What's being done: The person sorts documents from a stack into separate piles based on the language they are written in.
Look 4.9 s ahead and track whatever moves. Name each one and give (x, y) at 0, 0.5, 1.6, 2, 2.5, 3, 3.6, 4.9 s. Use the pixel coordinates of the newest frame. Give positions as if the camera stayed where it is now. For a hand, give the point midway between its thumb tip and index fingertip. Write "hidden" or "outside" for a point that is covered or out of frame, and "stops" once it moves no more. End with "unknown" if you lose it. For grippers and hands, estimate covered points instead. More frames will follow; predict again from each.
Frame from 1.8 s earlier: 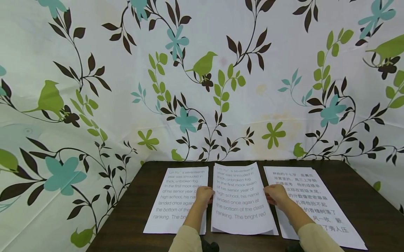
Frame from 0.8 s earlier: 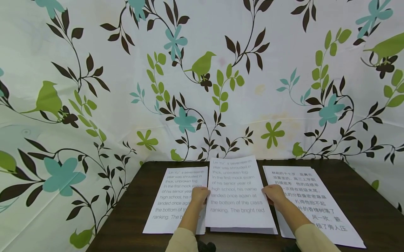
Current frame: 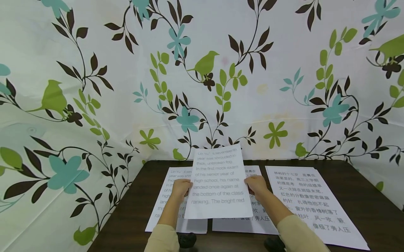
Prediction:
white sheet with English text: (218, 181) (201, 181) (181, 186) (181, 187) (182, 194) (183, 196) stops
left hand: (190, 186) (172, 185) (150, 191) (151, 192) (154, 195) (156, 198) (154, 199) (157, 184)
right hand: (245, 184) (228, 183) (205, 189) (204, 190) (205, 196) (205, 199) (205, 201) (217, 189)

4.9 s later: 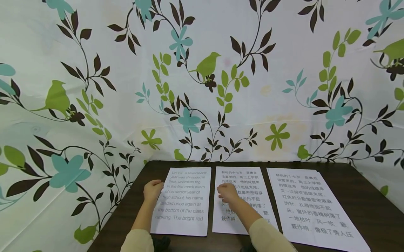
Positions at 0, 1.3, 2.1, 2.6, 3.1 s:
left hand: (158, 185) (193, 175) (214, 185) (215, 190) (214, 188)
right hand: (217, 190) (256, 178) (267, 185) (269, 193) (270, 194)

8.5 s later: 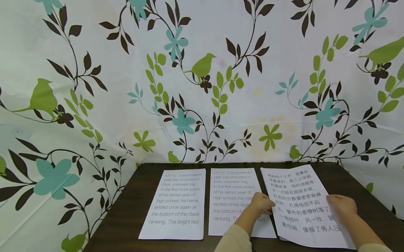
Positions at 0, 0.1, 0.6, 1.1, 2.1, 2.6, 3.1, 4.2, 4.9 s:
left hand: (275, 208) (275, 208) (275, 207) (271, 206) (248, 188) (233, 184) (218, 184) (209, 192) (212, 196)
right hand: (334, 201) (334, 201) (336, 200) (341, 203) (323, 189) (301, 185) (280, 185) (270, 194) (265, 195)

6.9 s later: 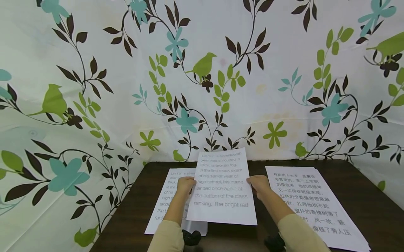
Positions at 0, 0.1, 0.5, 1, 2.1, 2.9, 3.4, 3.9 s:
white sheet with English text: (222, 185) (219, 183) (208, 183) (196, 185) (184, 195) (183, 197) (185, 198) (185, 199)
left hand: (194, 183) (191, 182) (181, 183) (167, 183) (157, 190) (156, 195) (156, 195) unknown
right hand: (247, 183) (244, 182) (233, 182) (220, 184) (207, 191) (204, 199) (206, 201) unknown

